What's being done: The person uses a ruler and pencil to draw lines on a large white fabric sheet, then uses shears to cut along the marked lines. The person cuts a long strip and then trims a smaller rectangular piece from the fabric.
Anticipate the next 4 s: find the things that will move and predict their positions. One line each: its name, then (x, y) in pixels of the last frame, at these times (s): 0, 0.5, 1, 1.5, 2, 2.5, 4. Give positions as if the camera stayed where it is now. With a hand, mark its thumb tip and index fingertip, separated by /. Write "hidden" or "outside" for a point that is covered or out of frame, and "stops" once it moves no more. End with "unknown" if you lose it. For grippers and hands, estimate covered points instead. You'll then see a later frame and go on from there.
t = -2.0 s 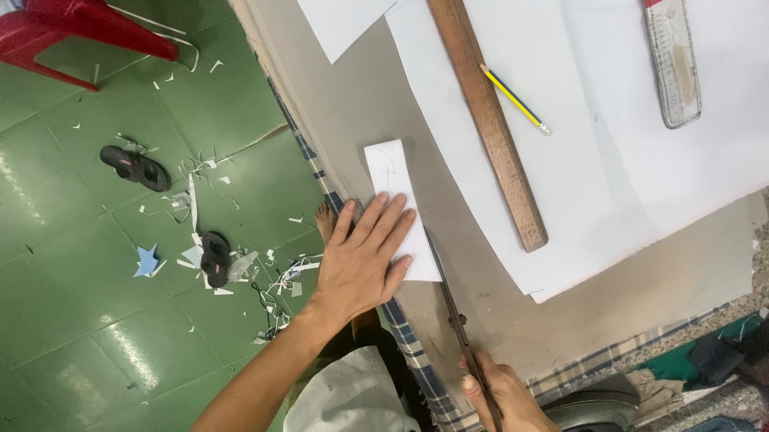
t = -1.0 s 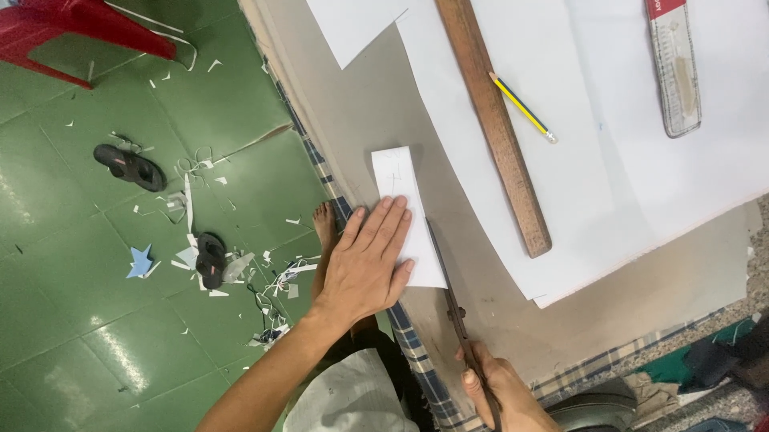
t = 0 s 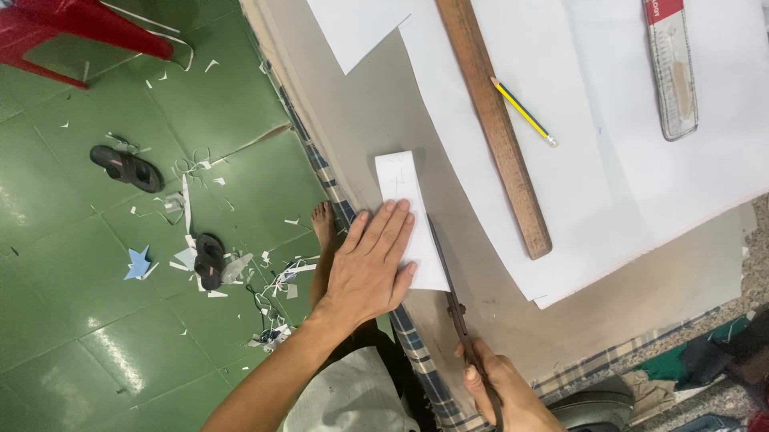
large dark metal shears: (457, 312) (478, 324) (484, 354) (460, 352) (388, 364) (330, 380) (335, 367)
small folded white fabric strip: (407, 223) (408, 219) (411, 225) (396, 220) (403, 215) (398, 209) (389, 207)
left hand: (416, 261)/(413, 213) (419, 263)/(413, 213) (407, 243)/(436, 207) (376, 219)/(392, 224) (379, 294)/(421, 235) (391, 297)/(434, 251) (386, 296)/(426, 254)
right hand: (466, 363)/(451, 359) (474, 376)/(455, 363) (466, 402)/(452, 381) (424, 383)/(409, 366) (346, 398)/(338, 375) (301, 426)/(296, 407) (308, 411)/(297, 396)

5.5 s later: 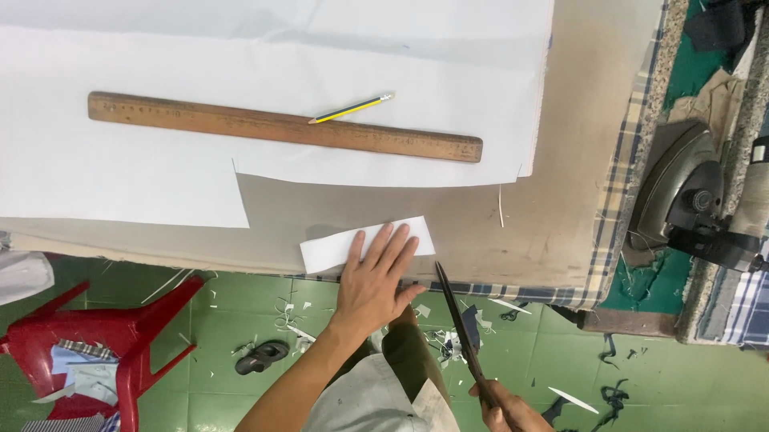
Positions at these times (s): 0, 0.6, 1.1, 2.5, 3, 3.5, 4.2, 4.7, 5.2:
large dark metal shears: (469, 350) (470, 337) (481, 328) (487, 304) (425, 185) (426, 184) (424, 184) (425, 187) (485, 315)
small folded white fabric strip: (367, 244) (364, 244) (371, 253) (361, 200) stops
left hand: (427, 285)/(416, 236) (414, 262)/(412, 239) (406, 241)/(391, 238) (380, 242)/(383, 219) (378, 239)/(384, 215) (378, 240)/(383, 213) (382, 242)/(386, 213) stops
right hand: (489, 397)/(468, 395) (482, 381)/(458, 376) (494, 381)/(464, 369) (489, 359)/(490, 334) (403, 244)/(446, 216) (403, 246)/(447, 215) (405, 246)/(446, 217) (406, 250)/(447, 218) (497, 368)/(498, 344)

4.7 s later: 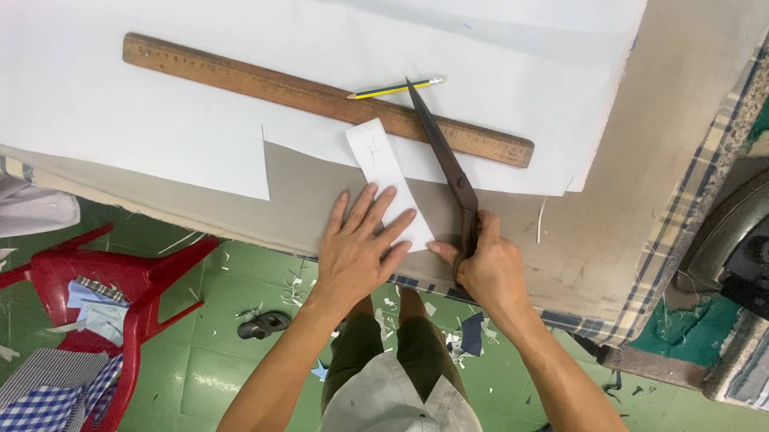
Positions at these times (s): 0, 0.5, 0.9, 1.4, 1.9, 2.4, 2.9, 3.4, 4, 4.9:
large dark metal shears: (460, 185) (499, 331) (500, 349) (496, 344) (502, 259) (461, 174) stops
left hand: (408, 241)/(416, 210) (409, 238)/(414, 211) (407, 237)/(414, 211) (402, 232)/(413, 210) (401, 232)/(413, 212) (400, 234)/(414, 209) (400, 233)/(412, 208) (400, 234)/(412, 207) (402, 237)/(413, 208) (398, 226)/(414, 204)
right hand: (429, 250)/(477, 222) (504, 389)/(508, 363) (508, 406)/(506, 388) (504, 400)/(499, 383) (481, 318)/(507, 292) (427, 241)/(479, 214) (426, 240)/(479, 215) (432, 238)/(478, 217) (431, 241)/(480, 215) (440, 230)/(477, 216)

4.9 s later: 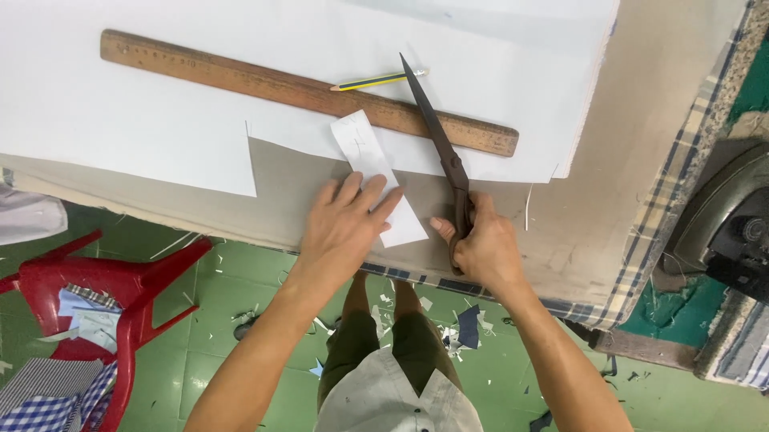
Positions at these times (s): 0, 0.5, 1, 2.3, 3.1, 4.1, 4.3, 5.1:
large dark metal shears: (453, 166) (465, 163) (467, 161) (449, 352) (421, 311) (420, 303) stops
small folded white fabric strip: (376, 181) (357, 204) (336, 218) stops
left hand: (387, 219)/(402, 197) (372, 220)/(392, 202) (391, 256)/(381, 227) (397, 266)/(385, 213) stops
right hand: (429, 222)/(466, 207) (432, 216)/(467, 204) (434, 216)/(469, 204) (456, 402)/(446, 395) (419, 356)/(410, 344) (413, 352)/(409, 351) (414, 351)/(411, 353) (415, 352)/(414, 355)

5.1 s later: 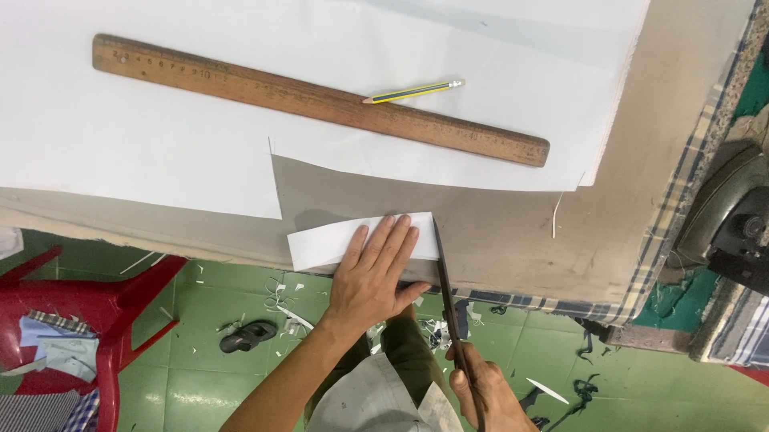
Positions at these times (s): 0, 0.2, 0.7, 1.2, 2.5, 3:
large dark metal shears: (451, 314) (450, 315) (450, 316) (451, 311) (539, 218) (543, 216)
left hand: (433, 284)/(417, 227) (434, 284)/(416, 227) (434, 284)/(416, 226) (434, 285)/(416, 226) (433, 288)/(430, 242) (434, 289)/(429, 243)
right hand: (453, 366)/(444, 366) (452, 367)/(444, 366) (456, 369)/(442, 367) (453, 364)/(443, 362) (498, 262)/(528, 261) (501, 258)/(529, 258)

